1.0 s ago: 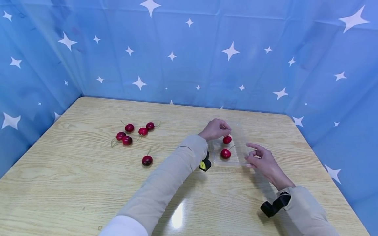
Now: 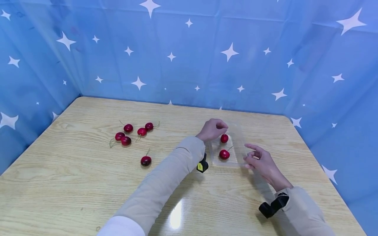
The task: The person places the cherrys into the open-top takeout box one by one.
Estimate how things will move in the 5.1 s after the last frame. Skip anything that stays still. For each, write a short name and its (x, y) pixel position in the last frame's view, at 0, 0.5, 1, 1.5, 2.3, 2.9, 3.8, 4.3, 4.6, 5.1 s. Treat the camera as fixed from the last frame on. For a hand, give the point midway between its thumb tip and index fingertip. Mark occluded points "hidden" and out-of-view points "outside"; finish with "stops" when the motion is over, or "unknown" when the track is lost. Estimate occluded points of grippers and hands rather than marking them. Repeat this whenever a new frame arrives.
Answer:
left hand: (232, 129) (231, 126) (228, 125) (214, 131) (181, 135) (161, 146) (157, 149) stops

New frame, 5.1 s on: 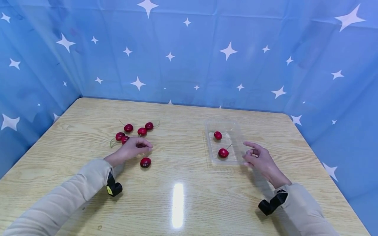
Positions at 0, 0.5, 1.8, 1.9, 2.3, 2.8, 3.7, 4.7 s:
red cherry with stem: (145, 163) (144, 163) (152, 157) (152, 157) (153, 158) (157, 153) (169, 150) (193, 142)
left hand: (155, 148) (156, 147) (159, 143) (160, 143) (160, 144) (161, 142) (174, 143) (200, 134)

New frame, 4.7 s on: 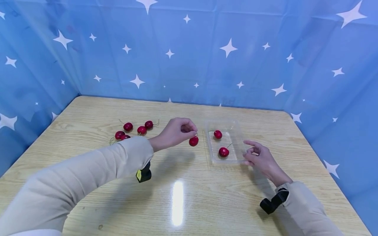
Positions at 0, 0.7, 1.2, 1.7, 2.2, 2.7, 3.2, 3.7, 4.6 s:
red cherry with stem: (194, 141) (211, 120) (215, 116) (222, 124) (225, 130) (229, 136) (230, 140) (230, 140) (233, 148)
left hand: (201, 133) (220, 111) (223, 106) (230, 115) (234, 123) (237, 128) (238, 131) (238, 132) (232, 127)

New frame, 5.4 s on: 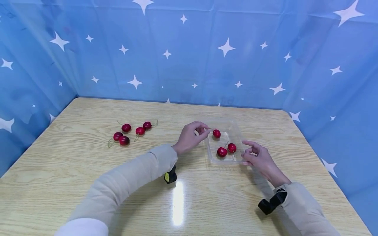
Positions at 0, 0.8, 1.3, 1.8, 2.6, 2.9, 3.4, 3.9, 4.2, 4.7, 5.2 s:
left hand: (214, 131) (185, 145) (161, 143) (135, 136) (118, 140) (118, 141) (118, 143) stops

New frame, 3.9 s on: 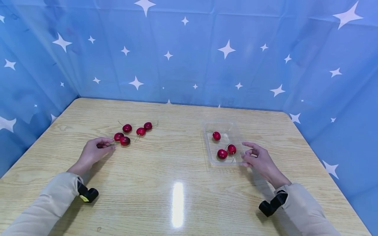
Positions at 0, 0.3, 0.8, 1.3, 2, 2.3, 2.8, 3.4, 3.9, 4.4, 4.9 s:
left hand: (118, 144) (118, 144) (117, 145) (117, 144) (117, 144) (118, 145) (117, 143) (115, 143) (113, 140) (115, 136) (121, 135)

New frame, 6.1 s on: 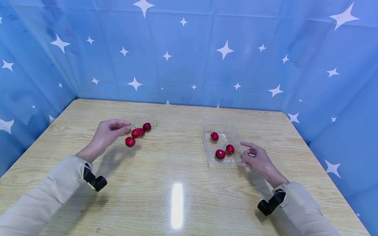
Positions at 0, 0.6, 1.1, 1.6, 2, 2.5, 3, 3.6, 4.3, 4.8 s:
pair of red cherries with stems: (133, 138) (152, 141) (162, 132) (175, 133) (182, 136) (200, 141) (211, 131) (220, 122) (226, 131) (225, 135)
left hand: (134, 126) (155, 130) (165, 122) (178, 122) (187, 126) (207, 130) (218, 120) (226, 111) (231, 122) (230, 126)

